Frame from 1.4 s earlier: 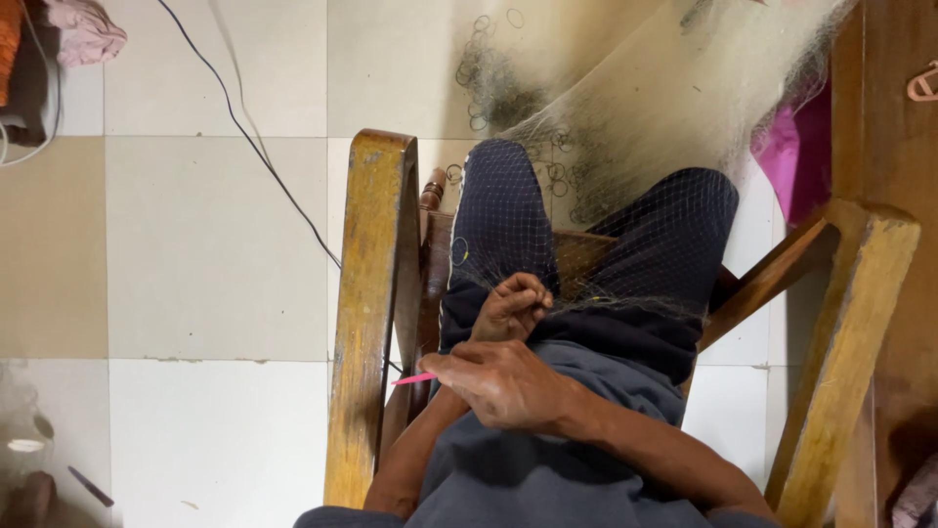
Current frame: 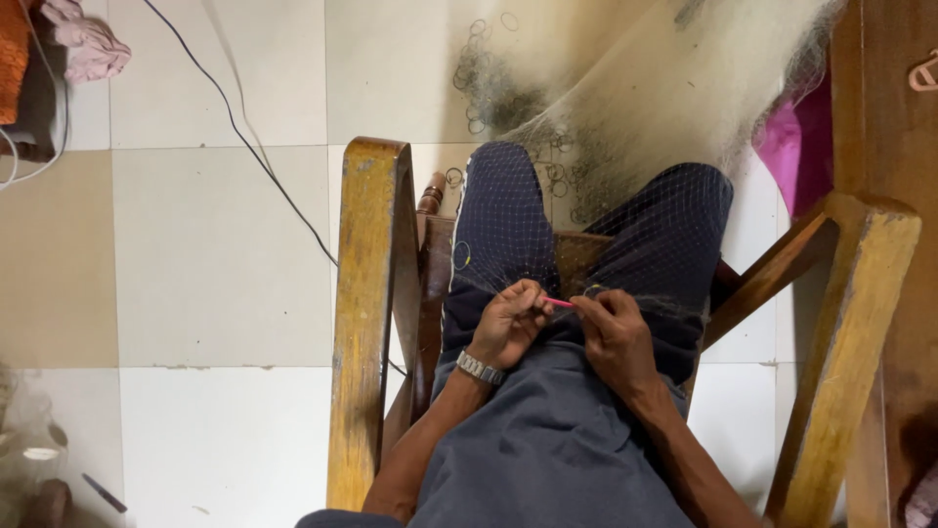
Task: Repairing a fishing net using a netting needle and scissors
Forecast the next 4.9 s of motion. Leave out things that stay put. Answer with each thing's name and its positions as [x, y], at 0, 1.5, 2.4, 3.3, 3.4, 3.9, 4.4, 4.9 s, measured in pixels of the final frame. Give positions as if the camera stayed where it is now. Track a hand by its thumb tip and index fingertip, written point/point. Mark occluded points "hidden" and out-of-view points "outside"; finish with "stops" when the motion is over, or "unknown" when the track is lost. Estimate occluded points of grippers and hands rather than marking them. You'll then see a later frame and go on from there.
pink netting needle: [569, 305] [524, 269] [435, 356] [442, 336] [442, 336] [465, 345] [601, 283] [586, 285]
left hand: [534, 291]/[534, 294] [540, 288]/[540, 289] [540, 289]/[535, 290] [512, 282]/[532, 278] [511, 282]/[531, 284] [534, 295]/[529, 289] [541, 291]/[525, 287] [542, 292]/[528, 287]
right hand: [580, 312]/[571, 304] [542, 281]/[534, 254] [443, 366]/[426, 364] [414, 344]/[402, 337] [411, 346]/[400, 340] [444, 354]/[429, 352] [583, 283]/[579, 281] [575, 286]/[573, 285]

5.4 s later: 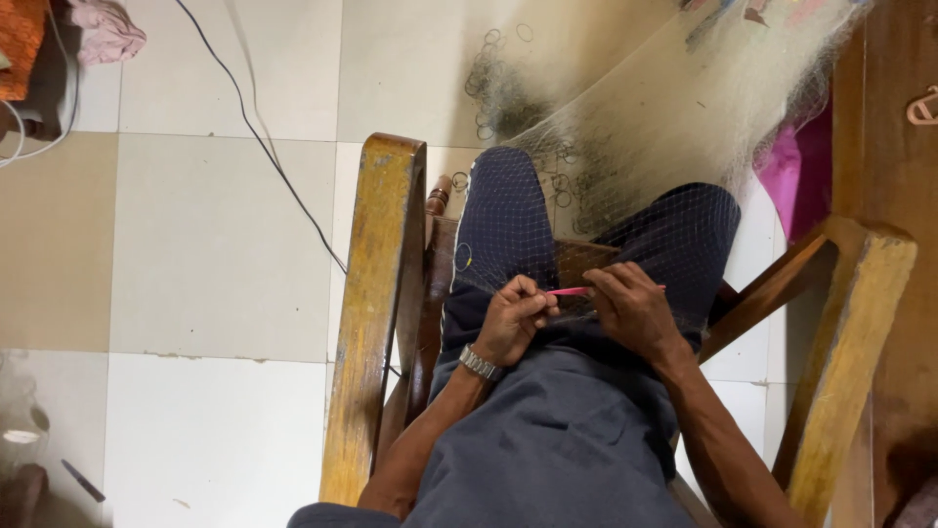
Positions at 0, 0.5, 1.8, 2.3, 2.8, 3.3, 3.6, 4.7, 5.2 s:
pink netting needle: [594, 290] [516, 298] [461, 337] [590, 261] [581, 284] [477, 383] [466, 409] [527, 310] [480, 276]
translucent fishing net with metal rings: [655, 144] [665, 149] [666, 153] [662, 146] [661, 152] [666, 148] [668, 151] [732, 143] [740, 120]
left hand: [546, 300]/[533, 292] [545, 303]/[530, 295] [541, 294]/[526, 292] [536, 279]/[525, 282] [538, 285]/[526, 284] [532, 283]/[524, 284] [535, 291]/[525, 286] [567, 307]/[554, 255] [517, 271]/[526, 264]
right hand: [587, 287]/[583, 277] [523, 298]/[521, 292] [451, 339]/[432, 331] [578, 258]/[565, 262] [567, 284]/[564, 280] [488, 368]/[476, 371] [477, 405]/[474, 408] [559, 308]/[537, 300] [720, 348]/[715, 342]

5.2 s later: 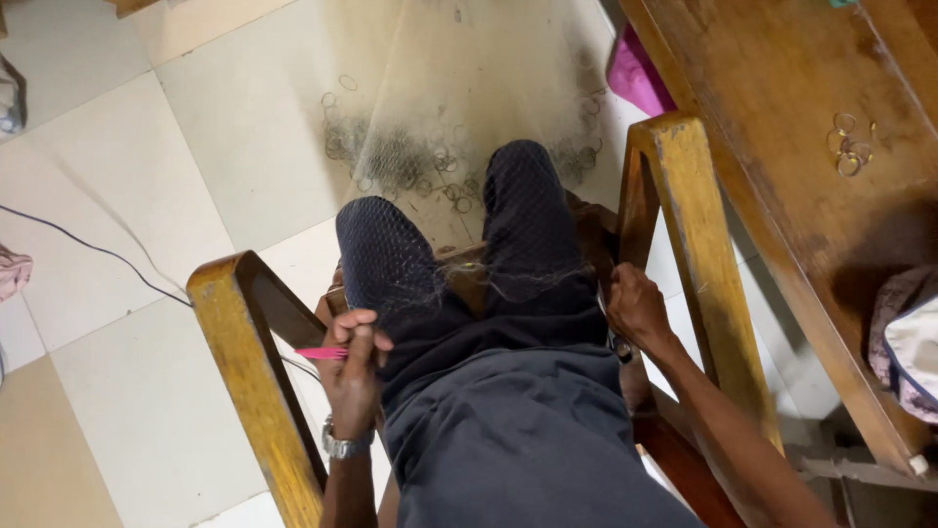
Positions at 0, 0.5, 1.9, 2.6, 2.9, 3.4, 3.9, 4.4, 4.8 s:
pink netting needle: [328, 353] [289, 317] [311, 321] [318, 321] [314, 313] [304, 311] [364, 256] stops
black-handled scissors: [620, 346] hidden [471, 348] [419, 290] [411, 286] [416, 283] [604, 191] [704, 209] [614, 246]
translucent fishing net with metal rings: [469, 110] [451, 131] [447, 145] [438, 124] [432, 120] [432, 113] [451, 85] stops
left hand: [363, 330]/[369, 319] [319, 296]/[328, 288] [339, 307]/[348, 297] [348, 298]/[360, 289] [345, 291]/[356, 281] [333, 293]/[343, 279] [377, 261]/[374, 251] stops
right hand: [615, 285]/[612, 280] [617, 343]/[623, 321] [492, 374]/[475, 356] [437, 303]/[421, 320] [430, 302]/[416, 317] [431, 308]/[422, 311] [575, 220]/[603, 188] [700, 250]/[725, 216] [620, 279]/[624, 243]

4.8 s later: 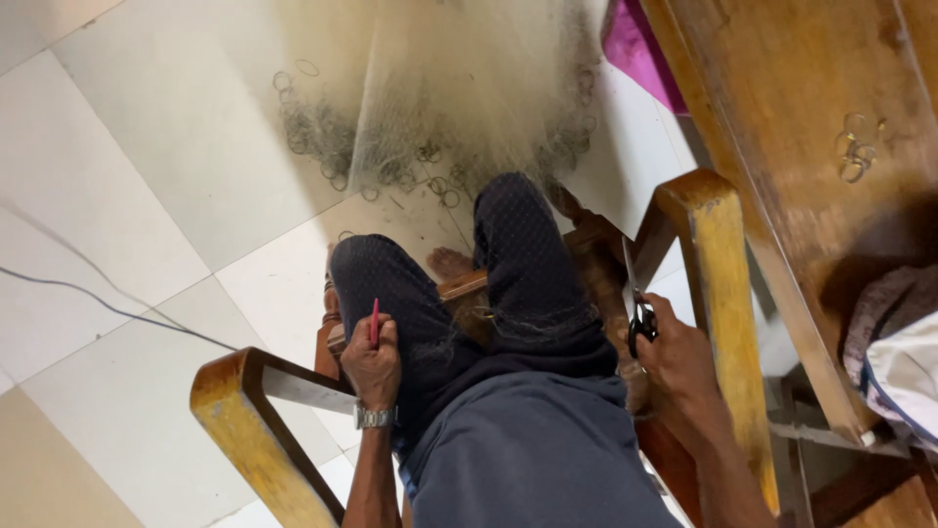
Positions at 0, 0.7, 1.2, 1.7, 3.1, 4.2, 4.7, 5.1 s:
pink netting needle: [374, 324] [376, 318] [481, 341] [603, 255] [632, 332] hidden [499, 387] [597, 409]
black-handled scissors: [635, 301] [610, 294] [599, 310] stops
translucent fishing net with metal rings: [454, 117] [454, 117] [454, 117] [451, 120] [486, 125] [441, 104] [433, 109] [439, 99]
left hand: [387, 318]/[386, 315] [388, 316]/[388, 313] [471, 367]/[490, 368] [401, 379]/[382, 354] [330, 374]/[326, 362] [401, 408]/[411, 415] [463, 392]/[476, 394] [412, 363]/[442, 334]
right hand: [641, 336]/[645, 297] [602, 322]/[610, 314] [516, 358]/[496, 337] [580, 270]/[569, 268] [618, 338]/[620, 340] [654, 187]/[620, 186] [488, 413]/[474, 366] [588, 408]/[570, 404]

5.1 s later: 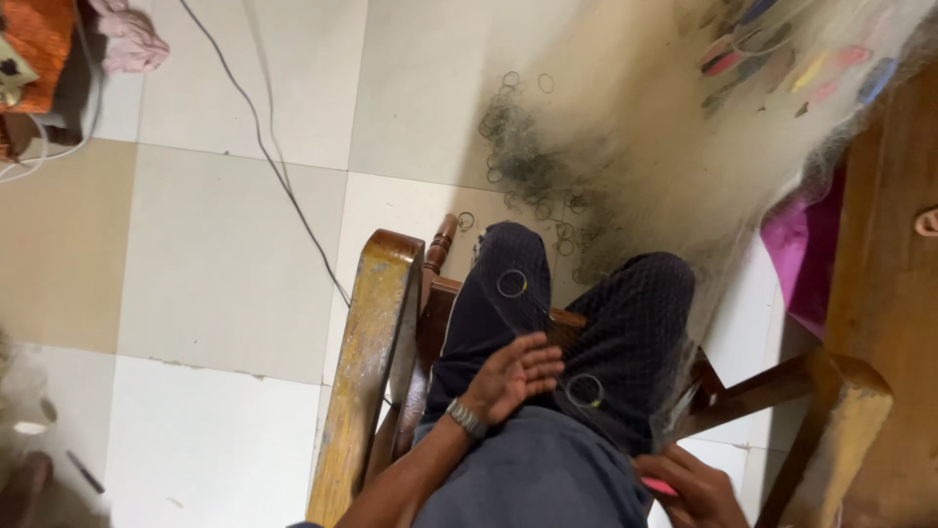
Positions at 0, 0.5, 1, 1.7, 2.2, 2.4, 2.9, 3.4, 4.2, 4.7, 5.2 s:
pink netting needle: [660, 485] outside [909, 346] [616, 431] [654, 459] [671, 471] [708, 497] [657, 422] [576, 304] [589, 315] [624, 340]
translucent fishing net with metal rings: [674, 169] [686, 170] [683, 167] [689, 150] [692, 157] [695, 154] [687, 163] [675, 165] stops
left hand: [526, 341]/[550, 338] [497, 231]/[499, 216] [542, 389]/[564, 380] [608, 402]/[620, 404] [632, 302]/[664, 323] [617, 235]/[620, 248] [496, 282]/[505, 292] [520, 326]/[537, 327] [526, 333]/[537, 330] [547, 336]/[551, 340] [518, 341]/[528, 338]
right hand: [649, 480]/[636, 466] outside/[777, 496] outside/[913, 349] [614, 437]/[609, 396] unknown

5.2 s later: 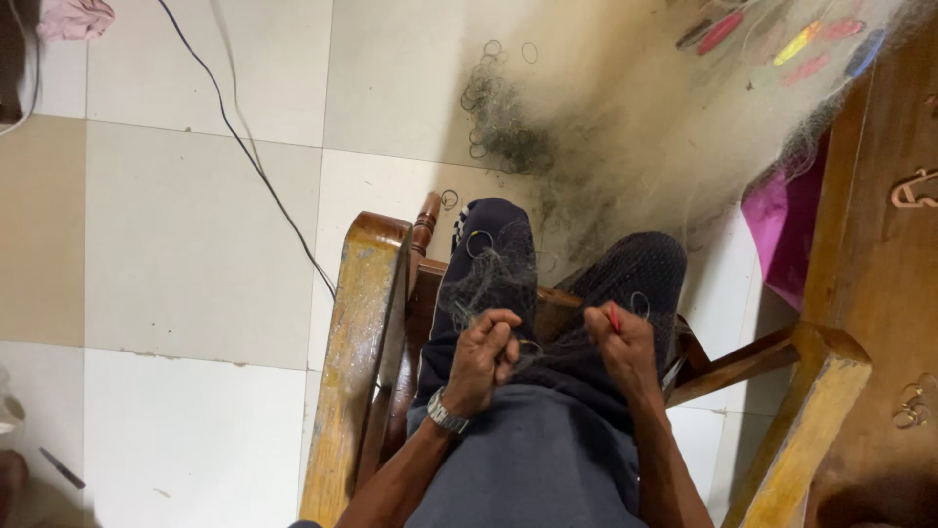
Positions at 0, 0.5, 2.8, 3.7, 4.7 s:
pink netting needle: [614, 321] [606, 430] [911, 309] [543, 403] [829, 525]
translucent fishing net with metal rings: [660, 139] [666, 148] [650, 155] [648, 155] [662, 171]
left hand: [507, 325]/[518, 322] [535, 346]/[549, 348] [501, 353]/[518, 362] [506, 349]/[518, 358] [456, 228]/[457, 165]
right hand: [588, 314]/[592, 337] [589, 422]/[580, 398] [876, 298]/[873, 295] [536, 406]/[529, 387] [769, 492]/[766, 475]

